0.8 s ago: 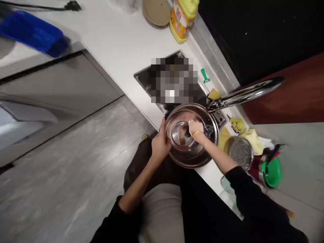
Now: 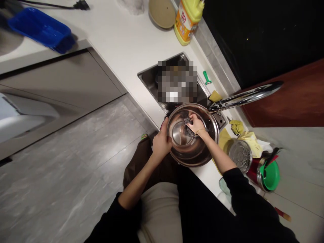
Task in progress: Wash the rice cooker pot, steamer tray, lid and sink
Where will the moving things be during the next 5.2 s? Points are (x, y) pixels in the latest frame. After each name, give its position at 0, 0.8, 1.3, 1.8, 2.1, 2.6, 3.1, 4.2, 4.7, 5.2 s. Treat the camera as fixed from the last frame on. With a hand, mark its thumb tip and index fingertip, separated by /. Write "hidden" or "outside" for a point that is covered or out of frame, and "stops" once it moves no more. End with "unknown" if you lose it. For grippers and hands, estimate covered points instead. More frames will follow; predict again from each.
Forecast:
steel wool scrubber: (189, 126) (193, 128) (187, 125) (185, 123) (192, 126) (178, 142) (191, 138) (188, 125) (189, 125) (195, 127)
right hand: (187, 123)/(187, 119) (190, 124)/(190, 124) (187, 122)/(187, 122) (186, 120)/(185, 120) (194, 122)/(193, 122) (178, 142)/(177, 141) (193, 138)/(192, 138) (190, 124)/(189, 124) (190, 124)/(189, 125) (193, 126)/(192, 128)

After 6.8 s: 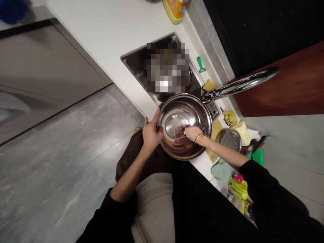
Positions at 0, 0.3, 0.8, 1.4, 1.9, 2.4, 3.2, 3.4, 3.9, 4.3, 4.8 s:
steel wool scrubber: (185, 133) (186, 129) (186, 128) (189, 127) (187, 134) (187, 132) (180, 140) (188, 130) (185, 135) (175, 141) (223, 124)
left hand: (159, 127)/(160, 106) (160, 126)/(160, 107) (161, 126)/(160, 107) (161, 125)/(160, 106) (160, 127)/(161, 106) (160, 127)/(162, 112) (160, 123)/(163, 110) (160, 123)/(163, 110) (161, 122)/(163, 110) (161, 120)/(164, 110) (158, 120)/(159, 112)
right hand: (185, 134)/(185, 136) (187, 132)/(182, 124) (189, 130)/(186, 125) (188, 129)/(188, 130) (185, 137)/(185, 136) (187, 134)/(187, 135) (181, 140)/(181, 139) (185, 135)/(185, 136) (186, 137)/(186, 137) (172, 139)/(171, 138) (225, 117)/(226, 114)

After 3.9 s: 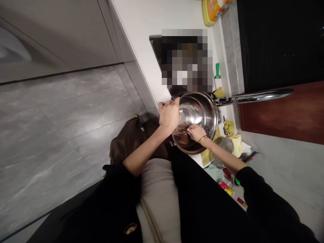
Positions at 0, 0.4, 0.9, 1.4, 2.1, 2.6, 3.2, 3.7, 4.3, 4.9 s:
red rice cooker pot with steel interior: (194, 122) (195, 123) (195, 124) (191, 123) (198, 115) (197, 117) stops
steel wool scrubber: (189, 131) (179, 134) (228, 130) (209, 111) hidden hidden hidden hidden hidden hidden
left hand: (175, 109)/(180, 99) (176, 107)/(181, 99) (173, 107)/(175, 100) (175, 104)/(173, 101) (181, 97)/(180, 94) (179, 98)/(178, 95) stops
right hand: (189, 133)/(188, 133) (177, 131)/(175, 130) (232, 124)/(233, 121) (210, 111)/(213, 111) (199, 104)/(199, 103) (175, 123)/(168, 116) (178, 130)/(172, 122) (184, 134)/(184, 124) (182, 138)/(176, 129) (189, 110)/(187, 110)

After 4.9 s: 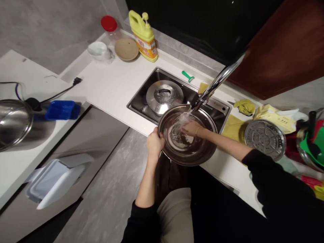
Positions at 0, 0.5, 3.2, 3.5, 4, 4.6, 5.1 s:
red rice cooker pot with steel interior: (188, 134) (185, 139) (184, 138) (181, 138) (178, 137) (175, 139) (175, 140)
yellow and green sponge: hidden hidden hidden (223, 122) (189, 147) (189, 150) (188, 149)
left hand: (160, 134)/(160, 131) (158, 135)/(159, 133) (158, 137)/(154, 124) stops

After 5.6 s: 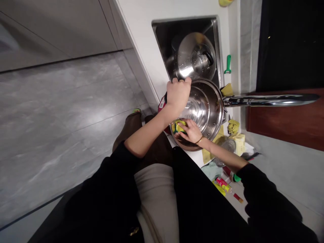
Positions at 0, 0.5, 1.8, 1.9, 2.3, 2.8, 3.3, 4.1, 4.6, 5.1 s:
red rice cooker pot with steel interior: (196, 114) (196, 109) (197, 108) (196, 107) (196, 108) (196, 107) (196, 110) stops
yellow and green sponge: (180, 126) (181, 121) (180, 113) (178, 114) (187, 124) (178, 123) (183, 125) (180, 119) (188, 124) (178, 121)
left hand: (189, 90)/(189, 83) (184, 77)/(189, 75) (184, 77)/(189, 75) (184, 76)/(189, 75) (186, 76)/(191, 75) (186, 78)/(190, 74) (187, 78)/(187, 75) (187, 82)/(187, 76) stops
right hand: (180, 131)/(177, 124) (182, 125)/(176, 122) (176, 115)/(171, 113) (176, 117)/(172, 116) (188, 125)/(184, 126) (177, 121)/(175, 123) (184, 127)/(182, 126) (177, 122)/(174, 120) (187, 126)/(186, 121) (177, 123)/(174, 122)

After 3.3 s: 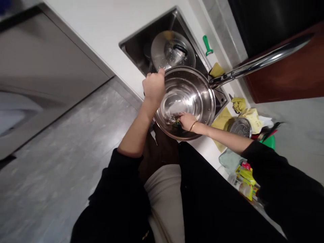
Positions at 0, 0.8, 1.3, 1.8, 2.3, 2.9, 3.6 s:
yellow and green sponge: (178, 122) (170, 116) (183, 117) (174, 119) (176, 121) (188, 107) (159, 116)
left hand: (161, 79)/(162, 75) (162, 82)/(162, 76) (160, 81)/(161, 75) (160, 82)/(162, 76) (161, 85)/(162, 79) (159, 87)/(159, 82) (158, 88)/(158, 81)
right hand: (182, 123)/(180, 122) (173, 121)/(170, 120) (185, 121)/(183, 117) (174, 121)/(171, 122) (178, 123)/(176, 122) (187, 101)/(186, 103) (155, 112)/(152, 110)

